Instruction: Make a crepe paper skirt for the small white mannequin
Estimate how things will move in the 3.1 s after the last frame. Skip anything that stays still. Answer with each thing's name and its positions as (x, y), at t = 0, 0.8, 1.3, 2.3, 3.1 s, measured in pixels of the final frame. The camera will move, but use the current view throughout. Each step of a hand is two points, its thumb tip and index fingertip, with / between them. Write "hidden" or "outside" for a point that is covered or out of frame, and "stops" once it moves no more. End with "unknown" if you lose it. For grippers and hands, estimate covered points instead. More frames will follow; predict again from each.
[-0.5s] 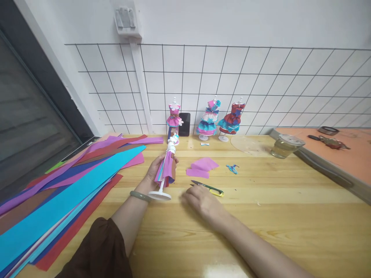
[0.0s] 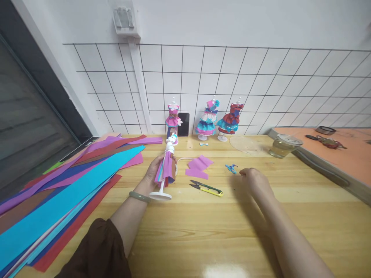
small white mannequin with purple crepe paper skirt: (167, 166) (189, 180) (201, 187) (202, 187) (216, 188)
left hand: (166, 154)/(172, 156) (190, 169)/(194, 163) (206, 177)/(206, 165) (203, 176)/(205, 165) (198, 164)/(204, 159)
right hand: (242, 175)/(236, 174) (234, 166)/(231, 164) (211, 176)/(204, 177) (211, 176)/(202, 172) (218, 169)/(208, 172)

